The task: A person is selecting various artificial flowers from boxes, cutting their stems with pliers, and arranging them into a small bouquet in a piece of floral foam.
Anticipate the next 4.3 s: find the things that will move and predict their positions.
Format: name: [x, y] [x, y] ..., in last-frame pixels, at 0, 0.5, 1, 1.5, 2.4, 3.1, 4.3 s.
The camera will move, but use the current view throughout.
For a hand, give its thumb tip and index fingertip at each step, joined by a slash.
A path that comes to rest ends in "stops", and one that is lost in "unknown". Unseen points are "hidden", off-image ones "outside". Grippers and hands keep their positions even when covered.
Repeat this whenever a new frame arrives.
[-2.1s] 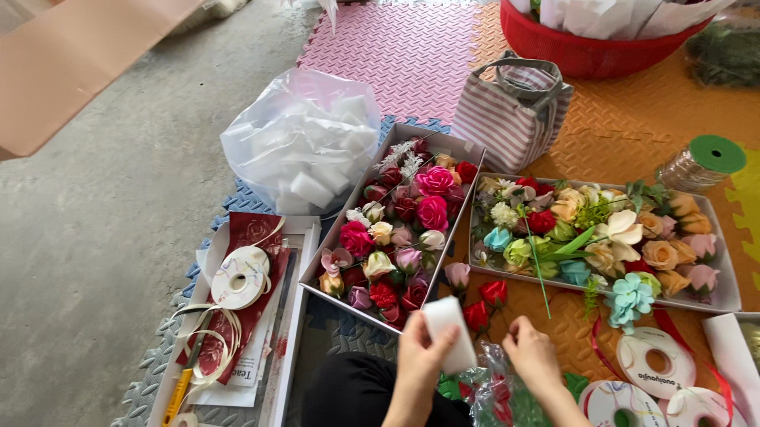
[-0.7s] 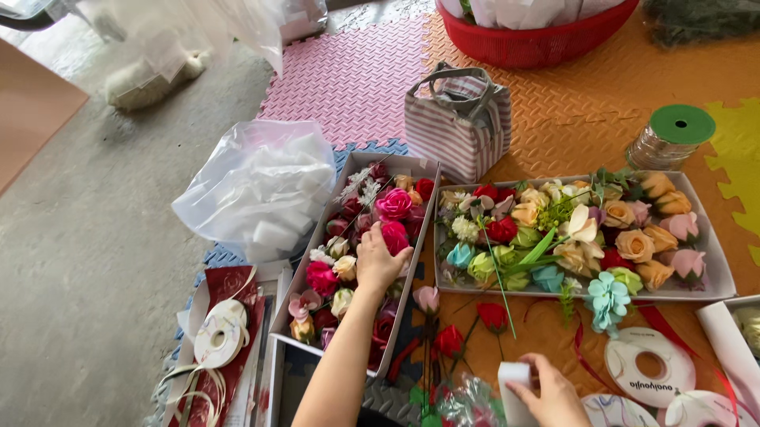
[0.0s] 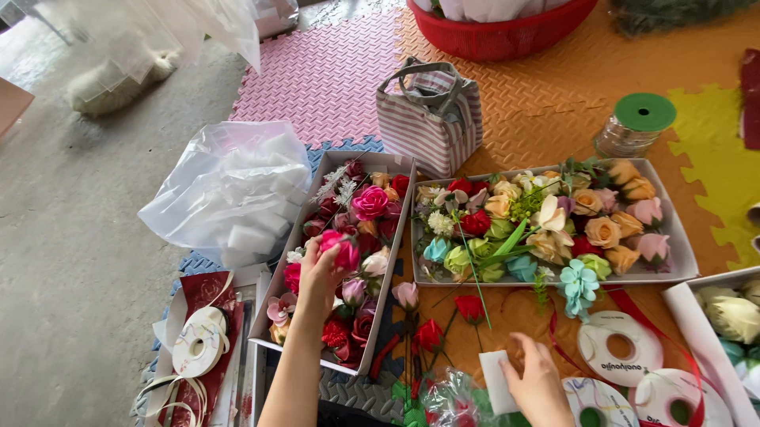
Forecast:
large hot pink rose head: [340, 250] [325, 275] [337, 274] stops
pale pink orchid blossom: [457, 199] [447, 196] [529, 158] [505, 177] [411, 286] [401, 307] [406, 311]
green wire stem: [480, 291] [483, 274] [579, 273] [557, 278] [507, 328] [502, 344] [507, 346]
red and black pliers: [395, 346] [395, 346] [411, 326] [406, 337] [444, 344] stops
left hand: [342, 253]/[340, 244] [340, 285]/[314, 260] [409, 368]/[404, 345] [416, 378]/[398, 367] [449, 380]/[457, 361] [448, 380]/[458, 359] [448, 378]/[461, 371]
right hand: [504, 365]/[513, 341] [487, 287]/[476, 287] [592, 317]/[572, 304] [576, 323]/[563, 310] [541, 354]/[523, 358] [533, 363]/[519, 373] [525, 364]/[525, 364]

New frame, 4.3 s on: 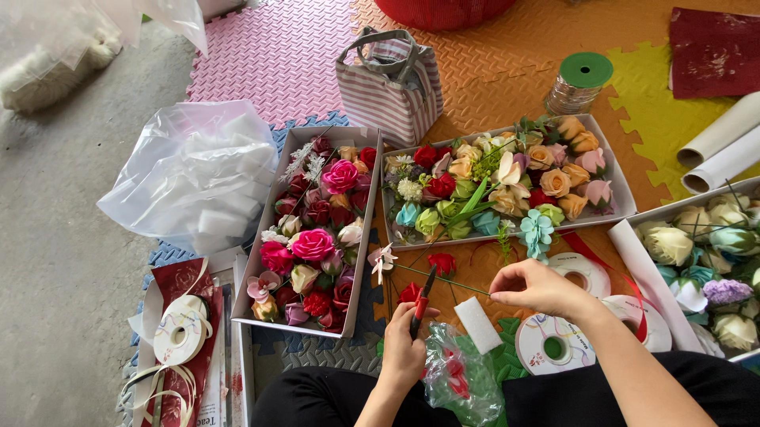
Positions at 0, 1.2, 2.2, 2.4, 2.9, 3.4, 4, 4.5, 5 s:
pale pink orchid blossom: [381, 261] [387, 261] [391, 264] [402, 269] stops
green wire stem: [477, 291] [479, 295] [480, 294] [478, 306] [489, 304] [473, 289] [475, 291] [475, 299] [497, 306]
red and black pliers: [422, 302] [425, 306] [425, 305] [421, 319] [416, 315] [453, 325] [457, 326] [458, 325] [474, 325]
left hand: [426, 326]/[438, 318] [426, 331]/[439, 322] [428, 334]/[420, 321] [439, 331]/[429, 339] [424, 329]/[423, 340] [460, 355]/[469, 337] [456, 356]/[470, 343] [464, 348]/[472, 347] [481, 335]/[467, 358]
right hand: [494, 304]/[494, 305] [498, 308]/[497, 307] [500, 308]/[500, 308] [494, 317]/[492, 318] [513, 314]/[505, 317] [489, 304]/[482, 305] [490, 308]/[480, 308] [490, 313]/[479, 311] [502, 315]/[498, 317]

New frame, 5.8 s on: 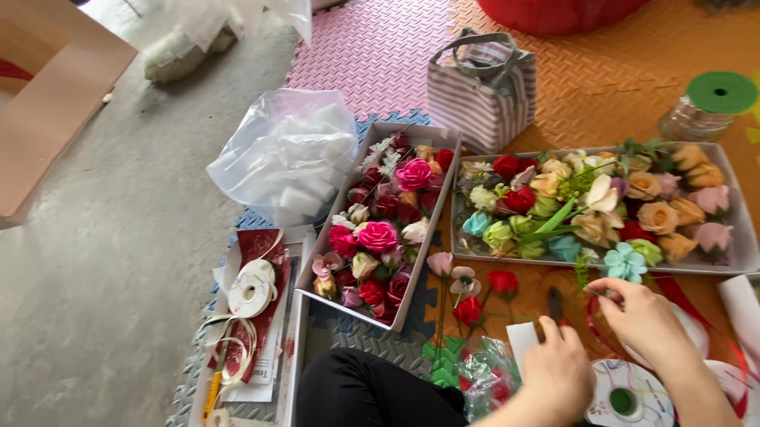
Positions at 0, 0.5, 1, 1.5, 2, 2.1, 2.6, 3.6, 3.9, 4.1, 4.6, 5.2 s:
green wire stem: [603, 293] [598, 293] [578, 296] [531, 310] [543, 311] [544, 309] [541, 309] stops
red and black pliers: [558, 320] [567, 299] stops
lilac rose head: [393, 256] [393, 256] [398, 254] [437, 265] [492, 294] [489, 291] stops
left hand: [576, 358]/[559, 339] [358, 263]/[353, 266] [406, 266]/[388, 262] [452, 285]/[445, 256] [495, 303]/[504, 289] [492, 302]/[501, 289] [493, 300]/[500, 288] [494, 300]/[500, 289] [497, 302]/[499, 290] stops
right hand: [605, 306]/[590, 297] [604, 303]/[598, 300] [584, 309]/[584, 309] [534, 324]/[533, 317] [547, 321]/[546, 316] stops

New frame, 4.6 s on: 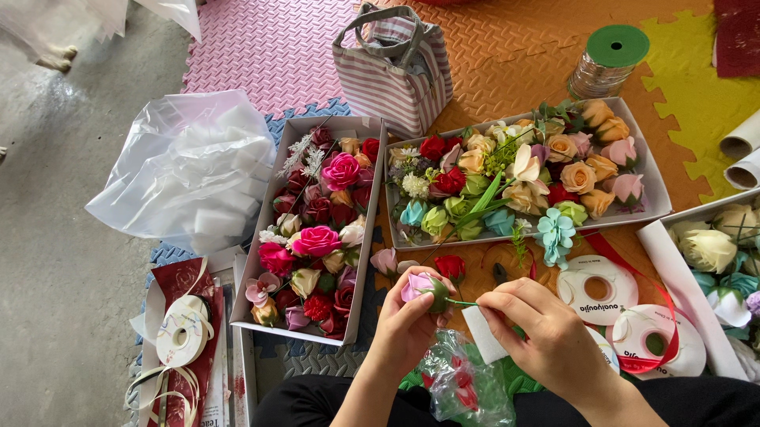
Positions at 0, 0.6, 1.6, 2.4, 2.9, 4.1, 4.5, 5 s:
green wire stem: [475, 304] [475, 303] [503, 309] [491, 315] [521, 286] [524, 272] [519, 276] [517, 278]
lilac rose head: [423, 292] [419, 292] [422, 312] [421, 309] [336, 283] [316, 320] stops
left hand: [432, 299]/[437, 286] [436, 300]/[435, 288] [446, 321]/[447, 300] [436, 315]/[446, 306] [353, 288]/[348, 275] [289, 266]/[295, 266] [322, 296]/[313, 283] [324, 297]/[317, 286]
right hand: [483, 314]/[481, 309] [484, 314]/[480, 305] [491, 322]/[501, 320] [488, 324]/[483, 318] [522, 297]/[524, 295] [528, 279]/[529, 279] [521, 283]/[523, 282] [518, 286]/[519, 283]

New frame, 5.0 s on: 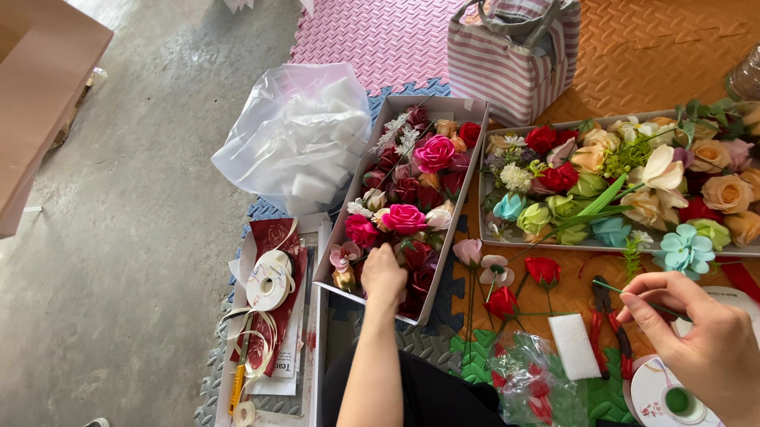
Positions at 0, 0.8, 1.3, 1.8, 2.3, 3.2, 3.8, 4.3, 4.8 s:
green wire stem: [629, 294] [619, 301] [614, 346] [597, 362] [593, 357] [588, 342] [583, 339] [568, 339] [561, 327]
cream rose with pink center: hidden [394, 242] [507, 301] [530, 309] [534, 312] [523, 306] [524, 311] [530, 317] [524, 293]
left hand: [397, 275]/[392, 264] [414, 265]/[387, 223] [505, 312]/[515, 291] [528, 312]/[536, 304] [531, 312]/[540, 304] [534, 311]/[532, 301] [540, 319]/[536, 305] [552, 322]/[546, 308] [545, 326]/[536, 263]
right hand: [629, 303]/[630, 300] [623, 315]/[622, 306] [623, 354]/[615, 348] [605, 366]/[604, 363] [605, 360]/[605, 360] [603, 360]/[603, 349] [599, 349]/[600, 344] [581, 358]/[576, 346] [578, 347]/[562, 340]

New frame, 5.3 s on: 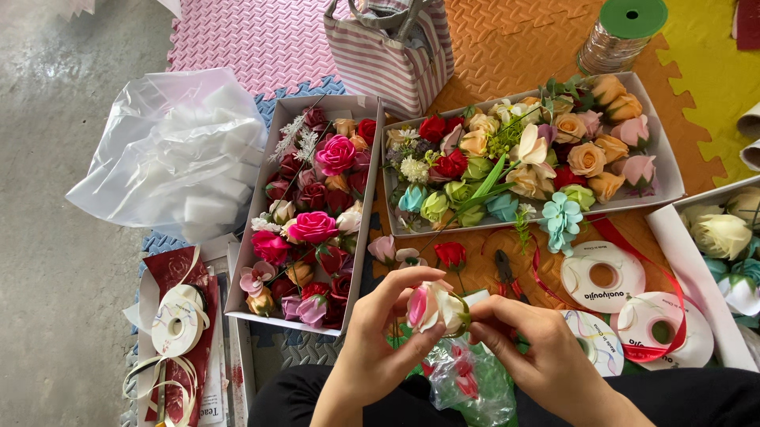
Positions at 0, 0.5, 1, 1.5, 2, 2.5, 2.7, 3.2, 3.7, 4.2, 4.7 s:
green wire stem: hidden hidden hidden hidden hidden hidden hidden hidden [507, 257] [519, 264] [533, 272]
cream rose with pink center: [436, 310] [437, 324] [439, 325] [446, 300] [460, 299] [459, 295] [459, 292] [441, 278] [469, 229] [468, 233] [479, 239]
left hand: [449, 329]/[443, 284] [465, 354]/[460, 302] [444, 340]/[444, 320] [469, 347]/[428, 268] [481, 330]/[451, 278] [480, 324]/[454, 278] [477, 322]/[453, 276] [469, 306]/[441, 247] [366, 286]/[373, 308] [497, 295]/[494, 301] [525, 270]/[522, 255]
right hand: [473, 336]/[462, 333] [469, 343]/[462, 337] [471, 348]/[461, 331] [479, 332]/[469, 324] [478, 339]/[469, 320] [477, 330]/[470, 314] [476, 325]/[469, 315] [474, 316]/[474, 301] [515, 276]/[516, 267] [522, 288]/[523, 279] [538, 294]/[546, 286]

